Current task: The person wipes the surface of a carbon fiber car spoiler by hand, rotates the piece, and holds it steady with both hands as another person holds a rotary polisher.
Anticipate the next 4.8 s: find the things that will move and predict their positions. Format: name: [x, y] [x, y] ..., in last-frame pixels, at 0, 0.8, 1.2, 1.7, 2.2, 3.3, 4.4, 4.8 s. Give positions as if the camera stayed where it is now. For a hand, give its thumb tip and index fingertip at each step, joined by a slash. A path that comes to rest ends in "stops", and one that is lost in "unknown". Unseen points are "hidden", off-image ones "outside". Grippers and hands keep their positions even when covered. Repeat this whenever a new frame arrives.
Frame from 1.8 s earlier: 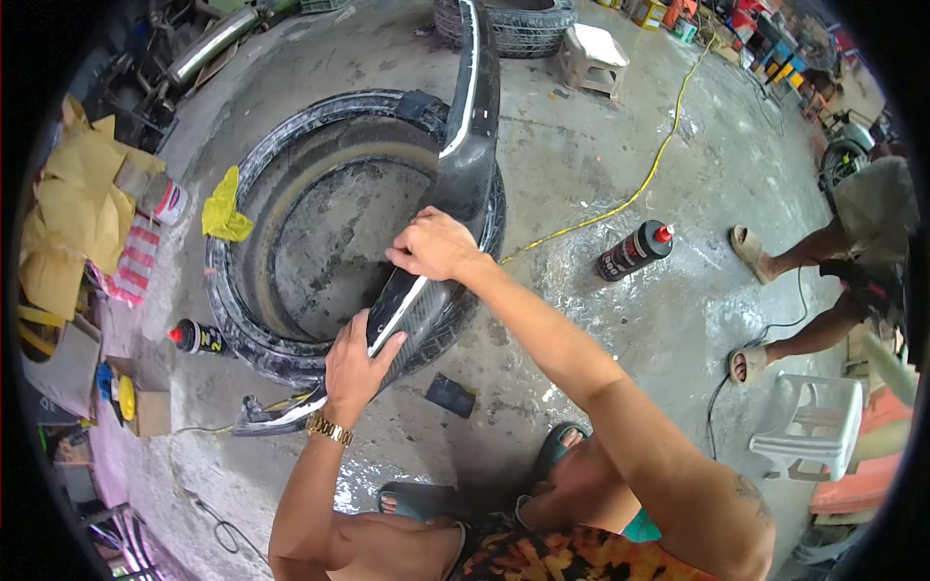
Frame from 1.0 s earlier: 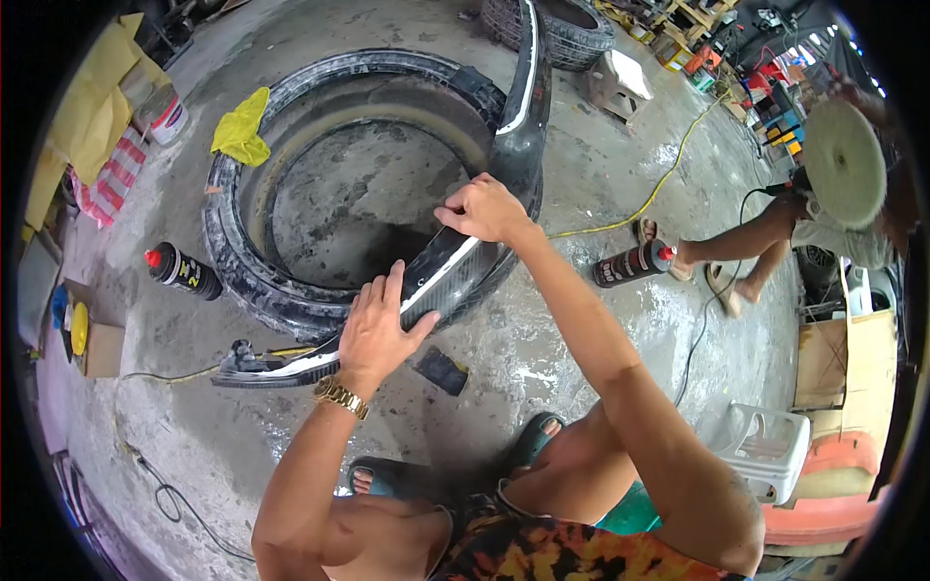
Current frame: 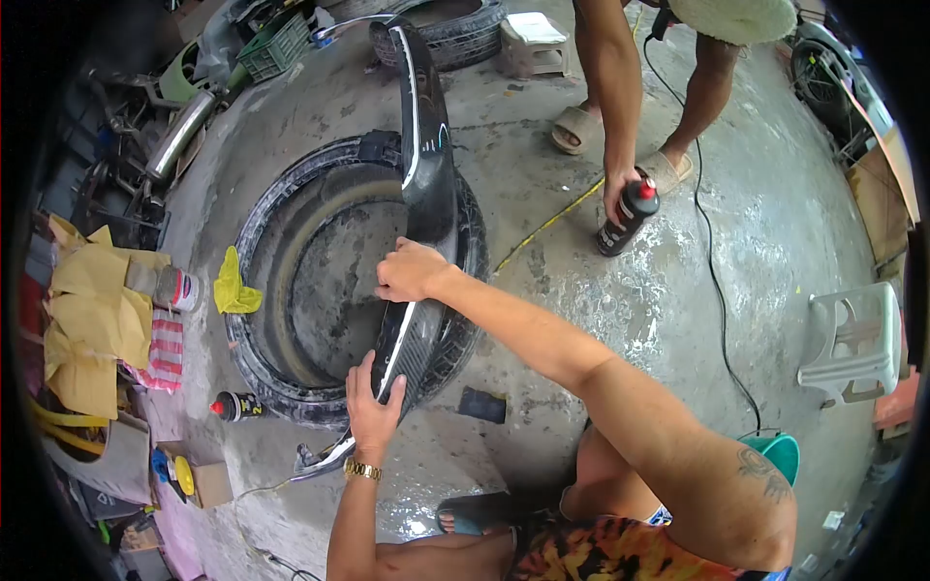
black carbon fiber car spoiler: [430, 218] [426, 217] [423, 217] [426, 215] [428, 213] [428, 213] [456, 257] [450, 263]
left hand: [399, 377]/[371, 350] [403, 385]/[365, 370] [404, 386]/[374, 370] [404, 387]/[370, 370] [406, 385]/[372, 361] [407, 385]/[367, 369] [401, 429]/[362, 402] [392, 428]/[354, 403]
right hand: [382, 292]/[397, 282] [375, 306]/[386, 294] [376, 300]/[392, 292] [377, 300]/[394, 292] [293, 436]/[275, 428] [365, 279]/[387, 271] [388, 325]/[405, 323] [379, 329]/[396, 324]

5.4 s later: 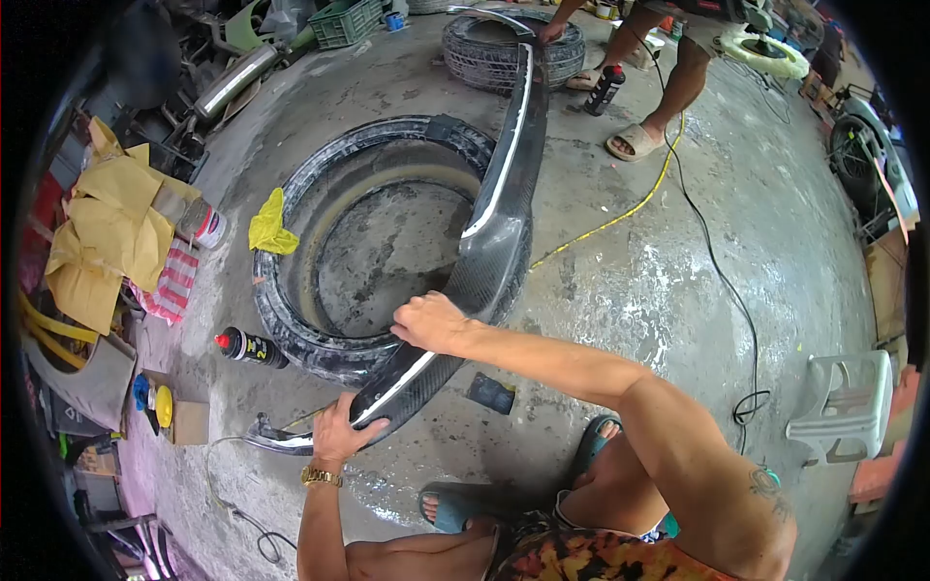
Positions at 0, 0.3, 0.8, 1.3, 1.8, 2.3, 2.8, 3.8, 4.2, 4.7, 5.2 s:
black carbon fiber car spoiler: [481, 273] [472, 272] [449, 276] [445, 278] [444, 278] [443, 274] [446, 271] [456, 269] [443, 280] stops
left hand: [386, 421]/[355, 395] [369, 417]/[336, 397] [337, 415]/[315, 398] [340, 414]/[317, 399] [392, 389]/[368, 353] [419, 364]/[388, 323] [423, 364]/[398, 327] [431, 360]/[392, 321] [425, 367]/[390, 324] stops
right hand: [397, 329]/[411, 323] [384, 328]/[398, 321] [374, 342]/[380, 333] [376, 340]/[379, 335] [380, 340]/[380, 338] [379, 329]/[369, 311] [381, 333]/[371, 315] [470, 165]/[468, 150] [509, 74]/[510, 72] [431, 185]/[435, 172] [484, 116]/[489, 103]

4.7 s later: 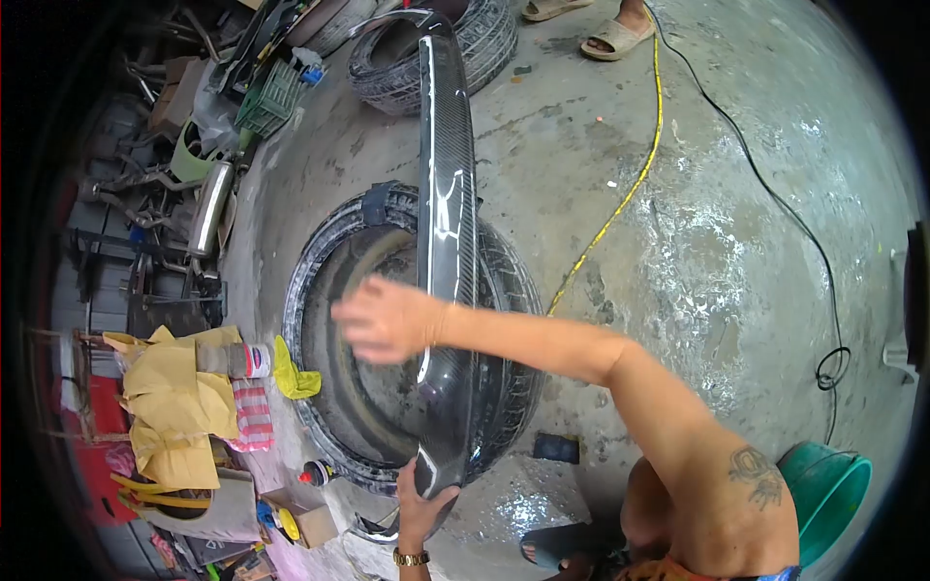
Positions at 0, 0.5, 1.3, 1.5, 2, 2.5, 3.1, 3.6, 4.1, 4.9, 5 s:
black carbon fiber car spoiler: [446, 388] [449, 393] [447, 388] [448, 390] [450, 394] [441, 399] [438, 405] [444, 395] [444, 402] [446, 392] [445, 392]
right hand: [362, 349]/[359, 332] [378, 214]/[372, 194] [721, 529]/[720, 533] [712, 526]/[706, 533] [497, 286]/[471, 231] [466, 328]/[440, 302] [463, 365]/[446, 298] [389, 466]/[384, 443] [401, 451]/[399, 440] [407, 446]/[410, 438] [406, 446]/[409, 437]

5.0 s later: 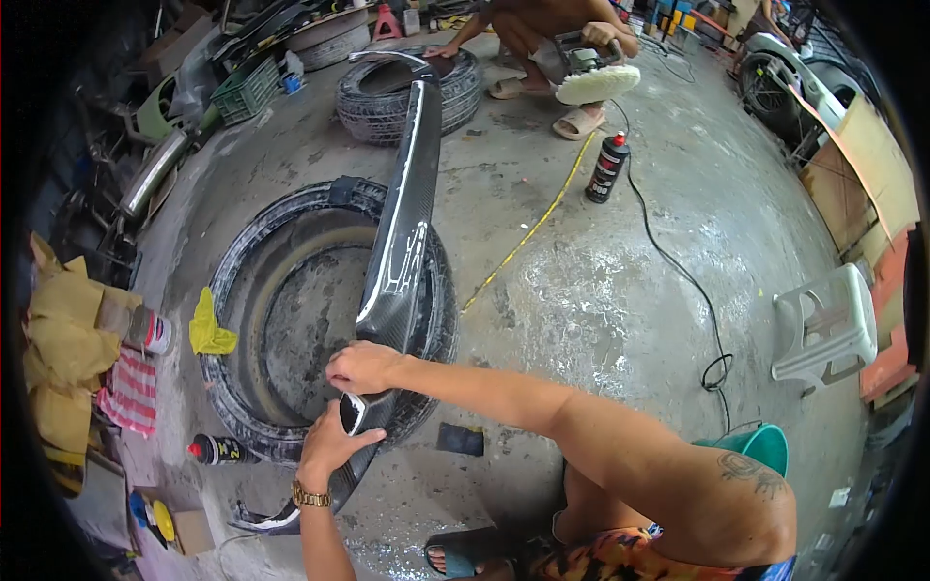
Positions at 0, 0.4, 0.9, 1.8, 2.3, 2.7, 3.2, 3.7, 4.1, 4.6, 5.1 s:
right hand: [336, 380]/[339, 376] [324, 381]/[341, 376] [318, 375]/[346, 377] [318, 377]/[350, 376] [321, 381]/[354, 378] [321, 376]/[353, 380] [321, 385]/[347, 378] [321, 383]/[343, 378] [329, 380]/[343, 377] stops

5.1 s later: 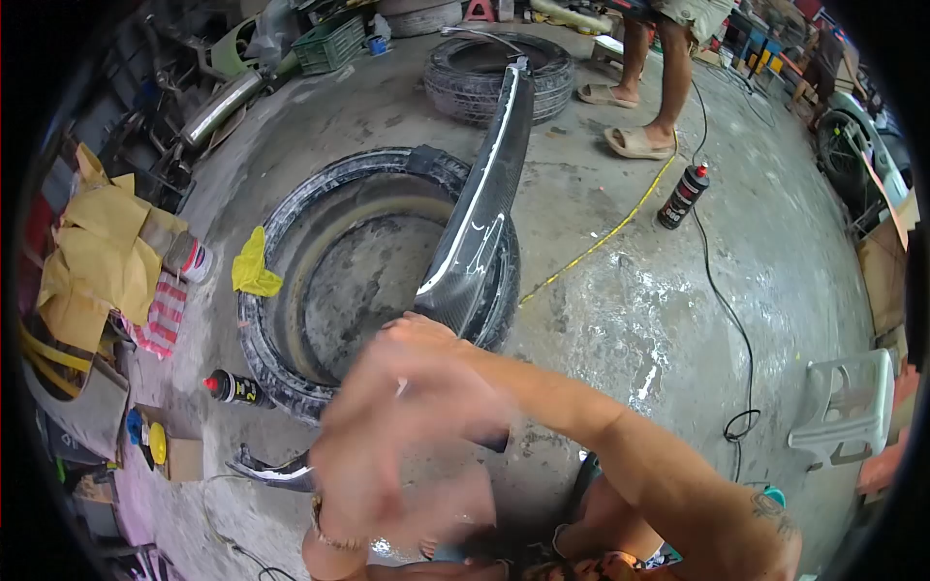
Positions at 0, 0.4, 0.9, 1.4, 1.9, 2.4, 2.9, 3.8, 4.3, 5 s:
left hand: [481, 446]/[475, 416] [443, 376]/[393, 352] [444, 367]/[393, 348] unknown
right hand: [382, 348]/[385, 342] [381, 317]/[385, 318] [397, 298]/[415, 291] [406, 283]/[432, 275] [409, 278]/[434, 275] [410, 277]/[433, 275] [410, 275]/[433, 275] [411, 275]/[434, 274] [413, 275]/[434, 275] [440, 189]/[462, 193]

